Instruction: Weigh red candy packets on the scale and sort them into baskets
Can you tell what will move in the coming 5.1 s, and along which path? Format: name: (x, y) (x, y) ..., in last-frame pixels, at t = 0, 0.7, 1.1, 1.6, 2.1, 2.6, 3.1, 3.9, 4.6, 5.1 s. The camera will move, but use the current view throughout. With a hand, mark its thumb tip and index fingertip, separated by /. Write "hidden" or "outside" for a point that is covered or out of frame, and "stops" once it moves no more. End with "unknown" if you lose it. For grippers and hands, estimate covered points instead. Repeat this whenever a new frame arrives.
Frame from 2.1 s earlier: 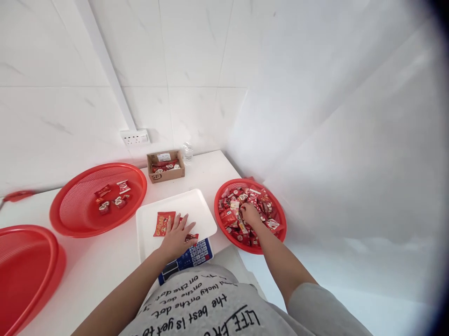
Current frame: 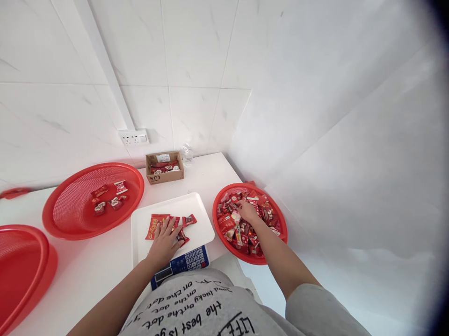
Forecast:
red plastic mesh basket: (94, 200) (94, 200) (94, 200) (94, 200) (94, 200) (94, 200) (94, 200) (84, 202) (20, 219) outside
red plastic mesh basket: (14, 277) (14, 277) (14, 277) (14, 277) (14, 277) (14, 277) outside outside outside (7, 280)
red candy packet with round logo: hidden (243, 199) (203, 210) (179, 216) stops
left hand: (181, 239)/(182, 225) (178, 243)/(176, 227) (171, 252)/(173, 235) (168, 252)/(168, 233) (182, 240)/(172, 220) (83, 248)/(65, 240) (67, 270)/(48, 264) (62, 252)/(64, 235) unknown
right hand: (239, 208)/(235, 203) (244, 198)/(240, 196) (209, 209)/(204, 208) (210, 214)/(207, 209) (208, 233)/(209, 220) (184, 233)/(186, 216) (216, 229)/(221, 218) stops

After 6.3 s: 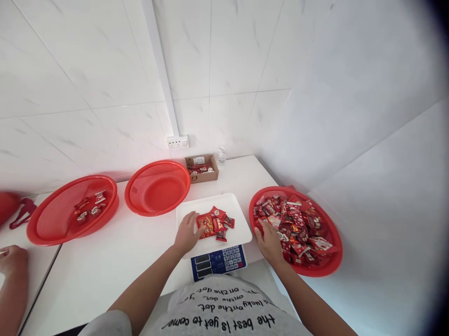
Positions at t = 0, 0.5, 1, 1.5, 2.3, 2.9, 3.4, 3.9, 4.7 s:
red plastic mesh basket: (73, 209) (73, 209) (73, 209) (73, 209) (73, 209) (73, 209) (73, 209) (73, 209) (72, 230)
large orange-red candy packet: (206, 225) (205, 223) (207, 223) (191, 206) (160, 201) stops
small dark red candy packet: (229, 221) (229, 221) (229, 221) (229, 221) (224, 218) (194, 201) (169, 187) hidden hidden
red candy packet with round logo: (217, 213) (217, 213) (217, 213) (217, 213) (220, 207) (192, 197) (167, 188) hidden hidden
left hand: (203, 225)/(200, 214) (226, 236)/(226, 218) (217, 226)/(220, 221) (198, 210)/(200, 205) (226, 224)/(226, 208) (208, 220)/(213, 216) (171, 189)/(167, 180) (156, 193)/(149, 185) (103, 246)/(101, 244)

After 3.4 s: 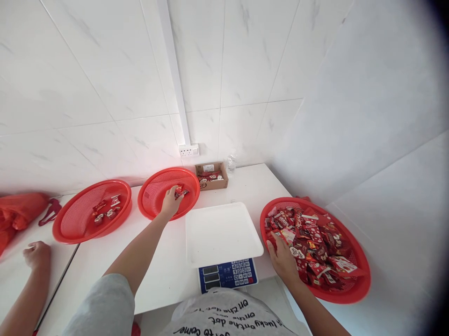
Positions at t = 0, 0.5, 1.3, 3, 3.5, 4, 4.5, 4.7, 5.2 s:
red plastic mesh basket: (93, 211) (93, 211) (90, 229) hidden hidden hidden (242, 223) stops
left hand: (182, 195)/(178, 186) (167, 199)/(161, 190) (116, 248)/(114, 246) (197, 236)/(199, 229) (285, 263)/(276, 260) (288, 254)/(280, 261) stops
right hand: (268, 242)/(269, 233) (268, 241)/(269, 233) (267, 242)/(269, 235) (322, 233)/(322, 226) (302, 236)/(301, 223) (328, 231)/(324, 234) (317, 233)/(318, 230) (319, 238)/(320, 234) (314, 227)/(307, 217)

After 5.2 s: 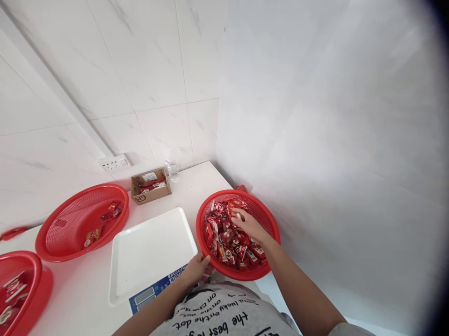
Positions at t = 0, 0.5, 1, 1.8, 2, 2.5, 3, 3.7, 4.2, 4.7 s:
left hand: (215, 253)/(212, 262) (215, 254)/(212, 262) (214, 253)/(211, 262) (214, 254)/(211, 261) (213, 254)/(211, 261) (212, 255)/(210, 261) (212, 255)/(211, 262) (208, 256)/(207, 269) (180, 236)/(160, 212) (200, 253)/(192, 228)

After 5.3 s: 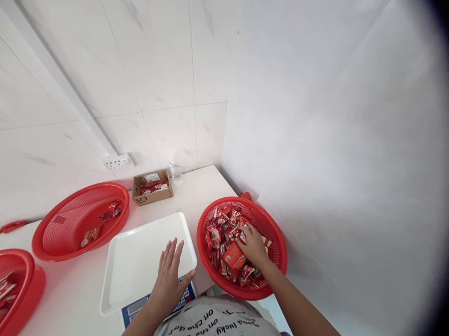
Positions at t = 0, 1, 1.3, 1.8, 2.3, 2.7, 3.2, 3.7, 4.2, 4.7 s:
red candy packet with white logo: hidden hidden hidden hidden hidden (252, 215) (185, 254) (141, 256) (154, 262) (155, 259)
red candy packet with gold print: hidden hidden hidden hidden hidden hidden (175, 243) (133, 255) (139, 242) (143, 241)
small red and white candy packet: hidden hidden hidden hidden hidden hidden hidden (154, 243) (167, 242) (159, 238)
small red candy packet with white logo: hidden hidden hidden hidden hidden hidden hidden (127, 273) (132, 262) hidden
left hand: (189, 268)/(182, 242) (191, 266)/(186, 241) (188, 268)/(184, 243) (187, 270)/(185, 246) (185, 273)/(182, 248) (168, 281)/(166, 257) (152, 264)/(162, 250) (130, 252)/(139, 252) (134, 264)/(135, 252) (149, 261)/(153, 243)
right hand: (239, 238)/(238, 229) (227, 232)/(229, 217) (226, 238)/(227, 219) (243, 221)/(242, 216) (234, 218)/(240, 213) (248, 214)/(248, 211) (179, 230)/(186, 228) (153, 235)/(158, 236) (162, 242)/(167, 235) (157, 266)/(153, 248)

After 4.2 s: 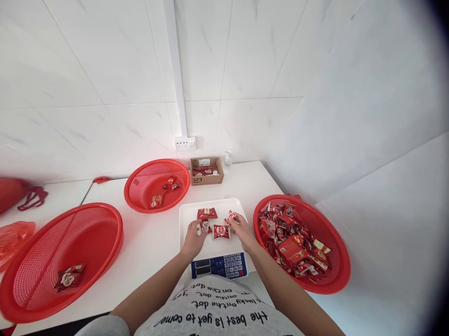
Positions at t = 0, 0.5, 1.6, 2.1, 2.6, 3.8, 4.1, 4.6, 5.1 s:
small red and white candy packet: (231, 218) (222, 214) (222, 214) (222, 214) (222, 214) (222, 214) (222, 214) (222, 214) (228, 219)
red and gold candy packet: hidden hidden hidden (284, 218) (224, 229) (226, 232) (226, 232) (226, 232) (227, 237)
left hand: (206, 229)/(203, 220) (214, 230)/(214, 216) (210, 239)/(211, 227) (206, 242)/(206, 230) (204, 249)/(205, 236) (227, 232)/(220, 212) unknown
right hand: (230, 217)/(229, 213) (222, 236)/(218, 221) (278, 226)/(278, 225) (283, 221)/(278, 221) (232, 234)/(227, 226) (255, 236)/(257, 227) stops

